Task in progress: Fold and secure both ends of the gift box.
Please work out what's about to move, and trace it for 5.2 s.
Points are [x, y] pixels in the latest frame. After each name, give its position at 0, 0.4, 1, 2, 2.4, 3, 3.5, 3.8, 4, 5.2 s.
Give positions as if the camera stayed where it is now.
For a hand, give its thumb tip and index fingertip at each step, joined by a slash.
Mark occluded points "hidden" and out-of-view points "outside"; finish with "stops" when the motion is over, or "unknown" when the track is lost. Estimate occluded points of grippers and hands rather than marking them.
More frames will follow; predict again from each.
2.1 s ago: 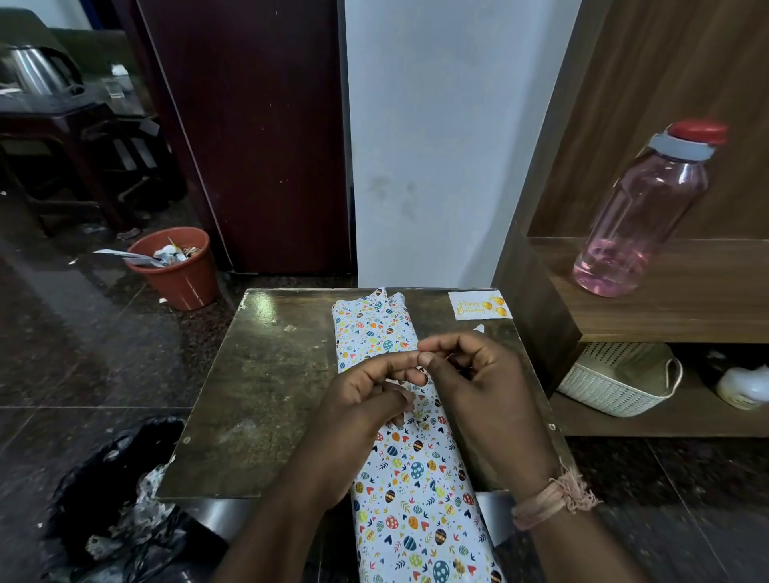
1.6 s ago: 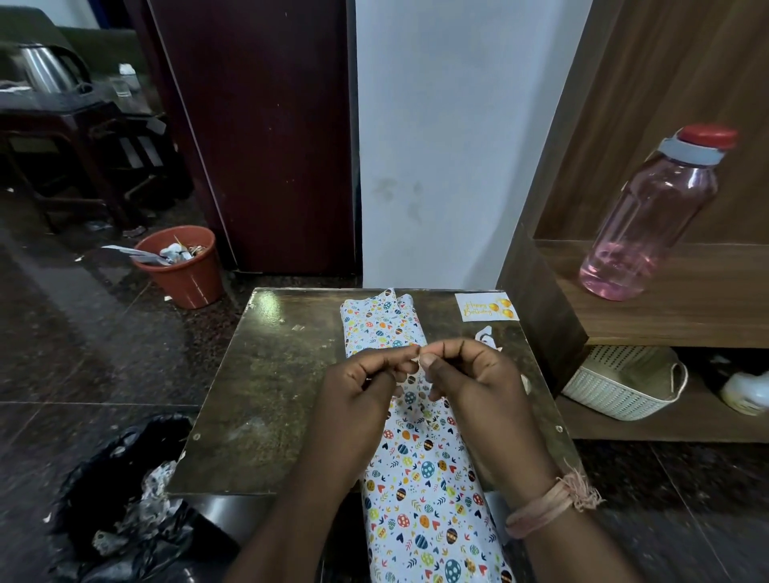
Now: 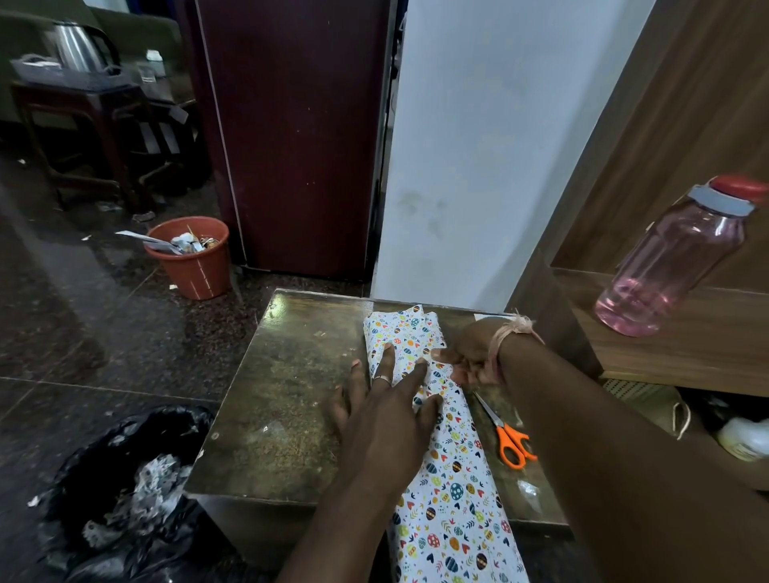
long box in patterned wrapping paper: [442, 454] [442, 454] [435, 478] [469, 492] [446, 395] [534, 527] outside outside outside outside
left hand: [436, 391]/[425, 354] [419, 386]/[413, 338] [381, 422]/[405, 399] [467, 555]/[441, 483] [436, 481]/[396, 406] [515, 468]/[458, 371] [485, 486]/[417, 378] [461, 466]/[490, 430] [463, 473]/[484, 433] [455, 469]/[488, 479]
right hand: [440, 351]/[450, 360] [460, 368]/[461, 393] [485, 415]/[475, 398] [486, 531]/[475, 454] [465, 488]/[483, 397] [554, 432]/[581, 356] [545, 490]/[584, 393] [549, 495]/[559, 415] [555, 496]/[558, 420] [540, 473]/[544, 469]

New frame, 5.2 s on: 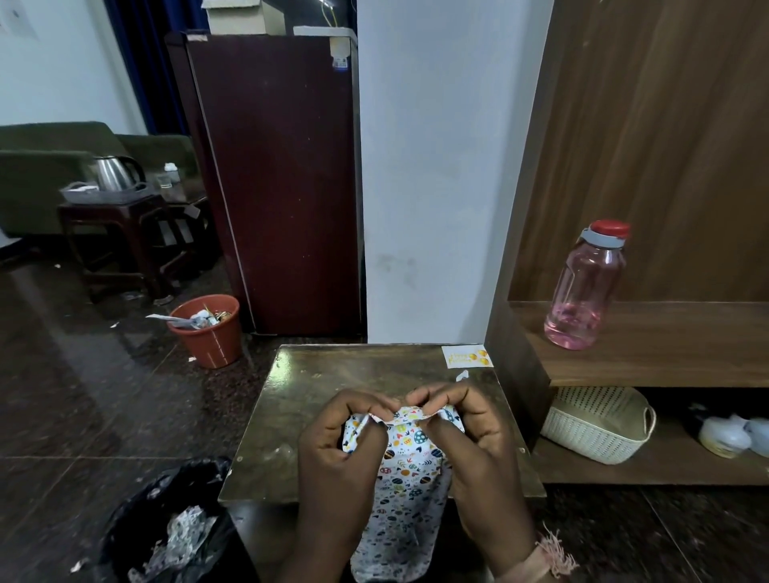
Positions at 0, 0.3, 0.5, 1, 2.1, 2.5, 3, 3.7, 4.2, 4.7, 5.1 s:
long box in patterned wrapping paper: [405, 481] [405, 486] [400, 486] [427, 469] [391, 450] [405, 437] [403, 278] [406, 364] [415, 346] [411, 354] [404, 369]
left hand: [380, 421]/[391, 417] [361, 396]/[358, 385] [338, 391]/[329, 371] [427, 457]/[420, 438] [363, 392]/[363, 390] [384, 381]/[377, 364] [368, 316]/[342, 259] [375, 384]/[365, 341] [376, 371]/[345, 320] [378, 372]/[382, 358] [384, 378]/[376, 358]
right hand: [429, 418]/[428, 414] [400, 436]/[412, 373] [399, 451]/[405, 394] [460, 394]/[472, 377] [412, 453]/[415, 405] [433, 390]/[437, 356] [434, 360]/[453, 306] [423, 393]/[443, 337] [437, 371]/[462, 319] [441, 369]/[444, 359] [430, 382]/[439, 369]

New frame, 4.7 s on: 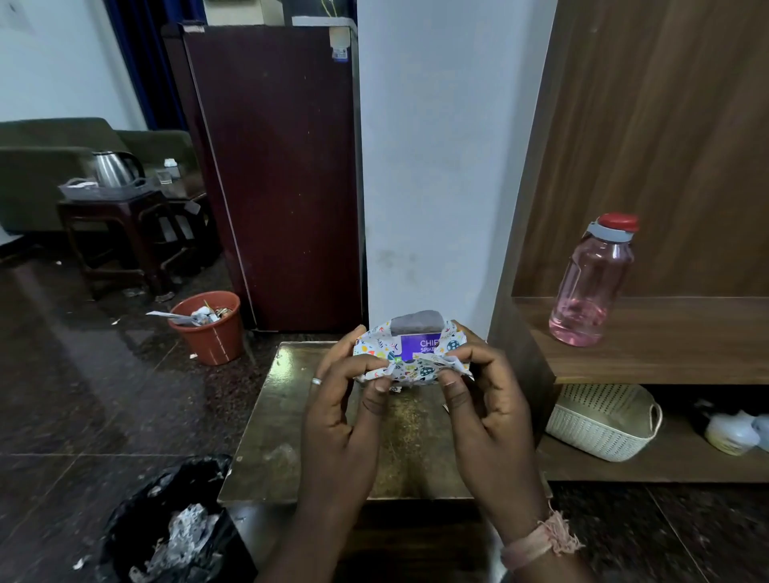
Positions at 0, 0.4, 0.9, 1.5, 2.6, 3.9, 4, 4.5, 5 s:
long box in patterned wrapping paper: [413, 353] [407, 368] [398, 378] [398, 379] [398, 374] [385, 324] [392, 322] [389, 334] [389, 332]
left hand: [379, 373]/[383, 358] [385, 378]/[377, 358] [379, 378]/[373, 362] [388, 398]/[382, 386] [392, 389]/[389, 364] [402, 446]/[379, 389] [407, 455]/[382, 395] [408, 466]/[384, 403] [408, 464]/[351, 368]
right hand: [445, 369]/[448, 359] [433, 382]/[443, 369] [425, 384]/[429, 352] [437, 386]/[425, 382] [416, 388]/[445, 387] [433, 451]/[426, 442] [435, 462]/[428, 451] [420, 463]/[424, 443] [422, 465]/[420, 447]

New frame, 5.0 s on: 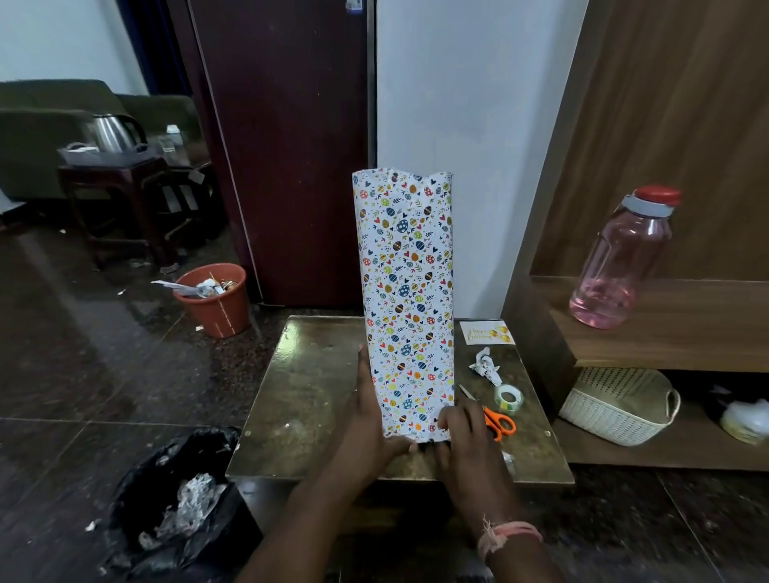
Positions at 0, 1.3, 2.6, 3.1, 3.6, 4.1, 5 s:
long box in patterned wrapping paper: [407, 308] [418, 333] [435, 330] [432, 339] [434, 350] stops
left hand: [424, 446]/[366, 344] [392, 268]/[359, 210] [400, 293]/[407, 263] [417, 277]/[407, 266] [420, 254]/[405, 279] [405, 255]/[396, 277] [409, 274]/[409, 258]
right hand: [439, 447]/[437, 429] [423, 319]/[452, 254] [463, 300]/[470, 259] [464, 301]/[464, 280] [457, 256]/[467, 297] [456, 261]/[476, 248] [435, 236]/[456, 218]

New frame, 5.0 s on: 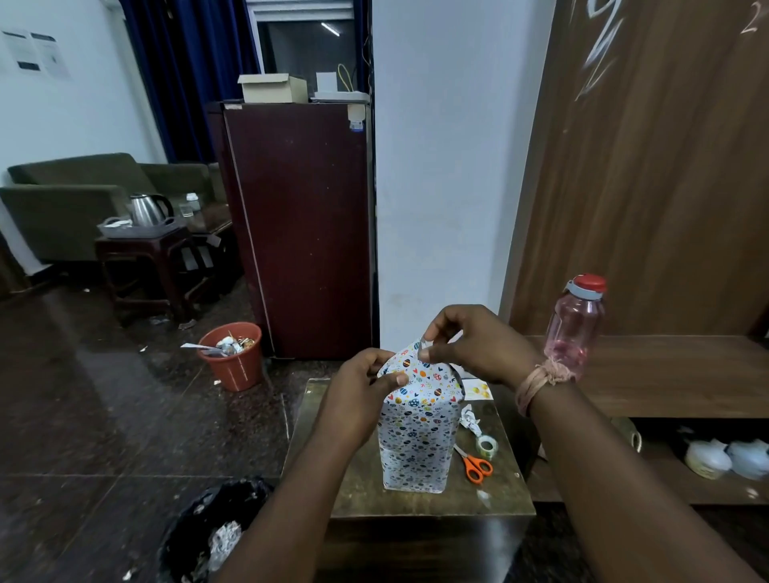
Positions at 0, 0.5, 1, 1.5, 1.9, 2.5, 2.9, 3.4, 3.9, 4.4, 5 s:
left hand: [404, 373]/[404, 363] [406, 374]/[405, 364] [402, 379]/[406, 365] [403, 376]/[409, 364] [403, 376]/[408, 366] [407, 376]/[410, 370] [410, 379]/[409, 371] [412, 383]/[404, 378] [404, 377]/[411, 365] [388, 381]/[415, 368] [433, 384]/[421, 357]
right hand: [418, 355]/[430, 342] [424, 363]/[429, 352] [440, 351]/[441, 353] [456, 348]/[444, 327] [437, 373]/[444, 367] [441, 380]/[447, 390] [439, 379]/[439, 352] [430, 379]/[432, 370] [440, 377]/[422, 366] [444, 381]/[426, 375] [441, 365]/[425, 363]

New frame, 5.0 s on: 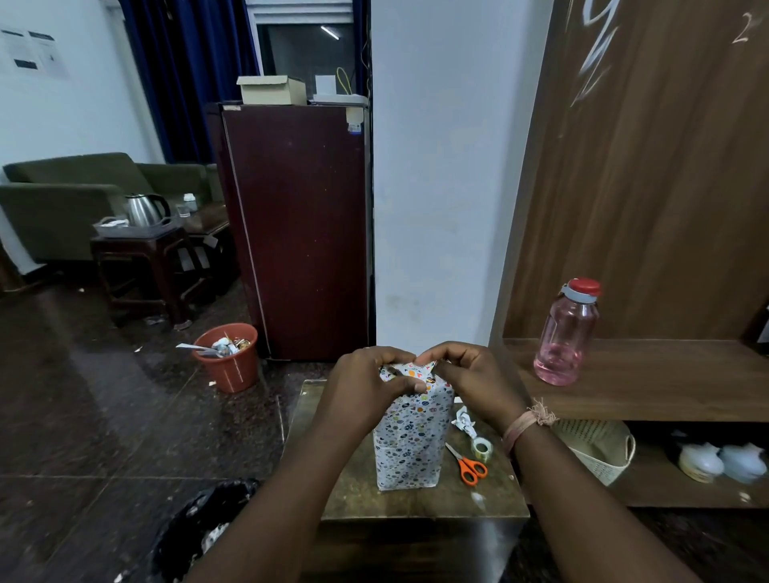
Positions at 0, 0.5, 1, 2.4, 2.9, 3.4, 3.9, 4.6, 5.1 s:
left hand: [428, 385]/[416, 358] [395, 372]/[401, 363] [391, 370]/[406, 363] [420, 360]/[411, 354] [410, 364]/[413, 360] [407, 365]/[414, 360] [406, 387]/[414, 377] [405, 391]/[402, 366] [406, 380]/[402, 372]
right hand: [436, 366]/[420, 364] [428, 364]/[420, 357] [432, 365]/[416, 362] [426, 359]/[420, 355] [415, 350]/[417, 351] [426, 364]/[431, 363] [442, 382]/[428, 371] [435, 387]/[421, 357] [437, 394]/[414, 380]

